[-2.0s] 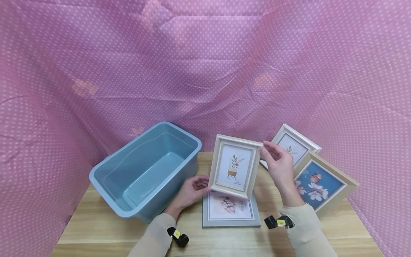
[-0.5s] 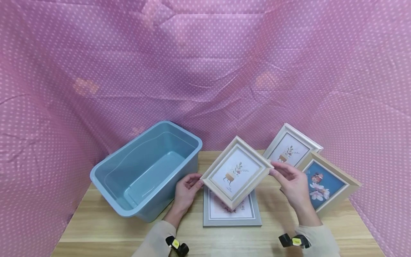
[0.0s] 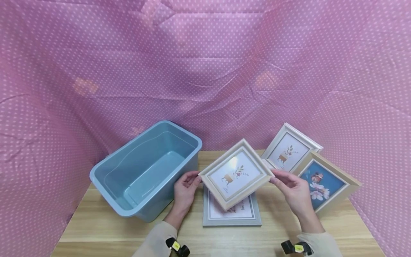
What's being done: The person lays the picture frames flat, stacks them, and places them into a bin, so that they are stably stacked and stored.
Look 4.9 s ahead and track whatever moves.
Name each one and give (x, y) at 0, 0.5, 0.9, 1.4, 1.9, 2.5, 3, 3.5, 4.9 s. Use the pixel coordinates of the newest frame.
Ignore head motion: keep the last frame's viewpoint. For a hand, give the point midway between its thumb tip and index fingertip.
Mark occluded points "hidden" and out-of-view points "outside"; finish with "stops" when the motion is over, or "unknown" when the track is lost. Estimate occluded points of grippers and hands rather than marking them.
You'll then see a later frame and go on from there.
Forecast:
beige frame with deer picture: (236, 174) (235, 177) (236, 179) (235, 181) (234, 184) (234, 188) (232, 192) (232, 196) (230, 200)
right hand: (268, 175) (268, 185) (268, 191) (267, 197) (265, 202) (263, 207) (260, 210) (259, 213) (255, 216)

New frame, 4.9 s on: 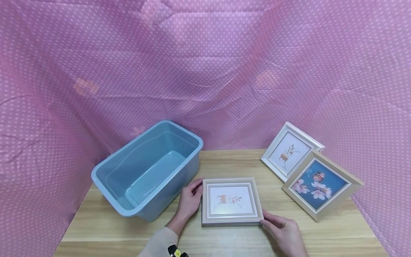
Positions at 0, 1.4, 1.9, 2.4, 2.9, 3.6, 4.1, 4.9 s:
left hand: (199, 182) (201, 176) (207, 176) (216, 177) (223, 178) (231, 180) stops
right hand: (257, 216) (279, 197) (298, 191) (315, 190) (332, 191) (351, 194) (346, 197) (348, 197)

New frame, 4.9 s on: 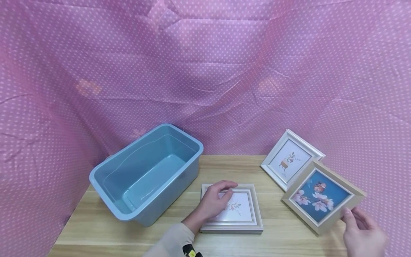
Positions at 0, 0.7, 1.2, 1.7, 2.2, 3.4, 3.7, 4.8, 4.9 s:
wooden frame with blue flower picture: (320, 196) (321, 198) (321, 199) (303, 191) (284, 185) (256, 181) (252, 183) (245, 186) (245, 185)
left hand: (232, 187) (229, 186) (228, 186) (228, 187) (227, 185) (224, 183) (221, 181) (220, 184) (221, 185)

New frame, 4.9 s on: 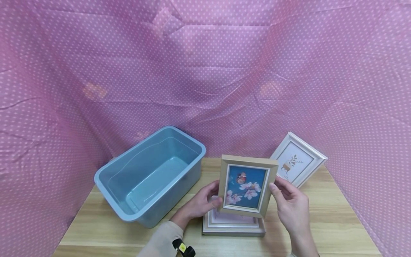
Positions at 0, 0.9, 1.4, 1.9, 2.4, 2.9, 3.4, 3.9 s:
left hand: (223, 187) (224, 201) (220, 203) (218, 203) (215, 198) (209, 195) (204, 192) (202, 189)
right hand: (268, 180) (273, 180) (273, 180) (276, 178) (280, 178) (281, 177) (278, 184) (277, 192)

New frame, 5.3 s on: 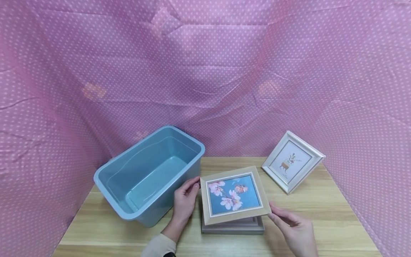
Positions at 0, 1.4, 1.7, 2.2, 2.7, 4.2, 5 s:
wooden frame with blue flower picture: (234, 194) (234, 202) stops
left hand: (196, 180) (202, 184) (202, 186) (201, 187) (202, 188) (199, 186) (202, 181)
right hand: (267, 211) (262, 224) (261, 224) (261, 225) (260, 225) (269, 215) (288, 193)

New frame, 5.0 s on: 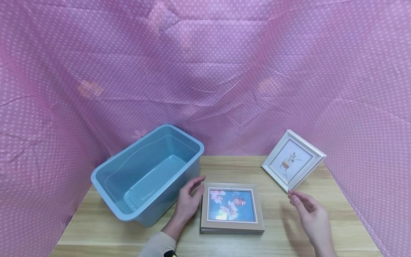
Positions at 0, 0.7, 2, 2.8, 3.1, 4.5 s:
left hand: (202, 181) (209, 177) (220, 177) (221, 178) (220, 177) (217, 177)
right hand: (288, 193) (304, 181) (306, 171) (304, 171) (305, 172) (308, 169)

